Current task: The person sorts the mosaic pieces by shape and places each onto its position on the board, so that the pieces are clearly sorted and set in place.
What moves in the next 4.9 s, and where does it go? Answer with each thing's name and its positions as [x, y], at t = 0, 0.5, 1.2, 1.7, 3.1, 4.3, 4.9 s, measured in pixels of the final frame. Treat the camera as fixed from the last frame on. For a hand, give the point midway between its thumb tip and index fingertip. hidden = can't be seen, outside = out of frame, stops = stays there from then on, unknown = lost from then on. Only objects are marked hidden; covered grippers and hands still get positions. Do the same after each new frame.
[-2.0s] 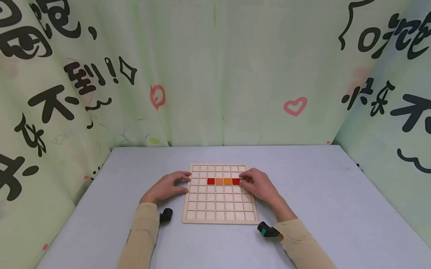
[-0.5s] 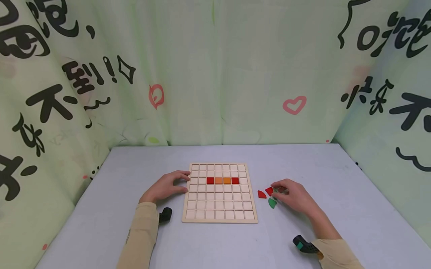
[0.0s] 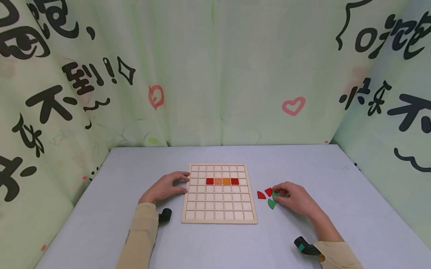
green quarter-circle mosaic piece: [275, 195] [275, 193] [275, 191] [274, 191] [237, 178] [211, 188] [209, 188]
right hand: [278, 193] [278, 190] [277, 190] [278, 189] [242, 177] [215, 187] [214, 187]

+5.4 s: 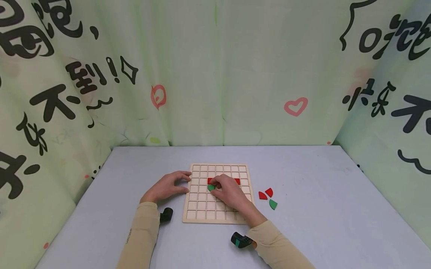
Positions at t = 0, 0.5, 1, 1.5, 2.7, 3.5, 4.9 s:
right hand: [216, 186] [217, 186] [217, 186] [217, 186] [218, 185] [243, 179] [274, 202]

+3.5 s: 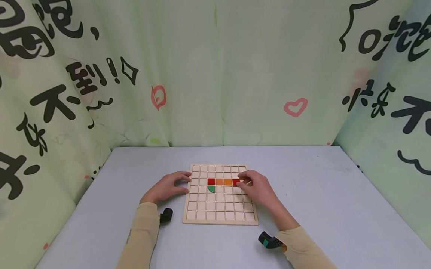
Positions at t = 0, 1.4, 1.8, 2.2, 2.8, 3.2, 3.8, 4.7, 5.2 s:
green quarter-circle mosaic piece: hidden [272, 203] [272, 201] [273, 199] [273, 199] [271, 194] [261, 188] [241, 179] [228, 186]
right hand: [243, 180] [274, 203] [274, 200] [275, 199] [277, 199] [276, 193] [267, 186] [247, 178] [234, 185]

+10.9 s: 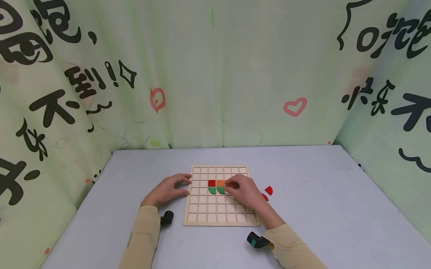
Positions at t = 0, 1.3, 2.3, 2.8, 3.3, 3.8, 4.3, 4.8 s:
red quarter-circle mosaic piece: [269, 191] [269, 189] [270, 188] [270, 188] [269, 187] [276, 184] [272, 184] [270, 185]
right hand: [230, 186] [273, 188] stops

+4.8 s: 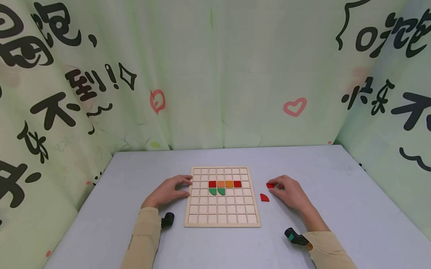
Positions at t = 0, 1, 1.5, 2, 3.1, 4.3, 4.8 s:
red quarter-circle mosaic piece: [270, 185] [254, 185] [240, 190] [232, 192] stops
right hand: [274, 185] [259, 184] [247, 190] [239, 192] [237, 191] stops

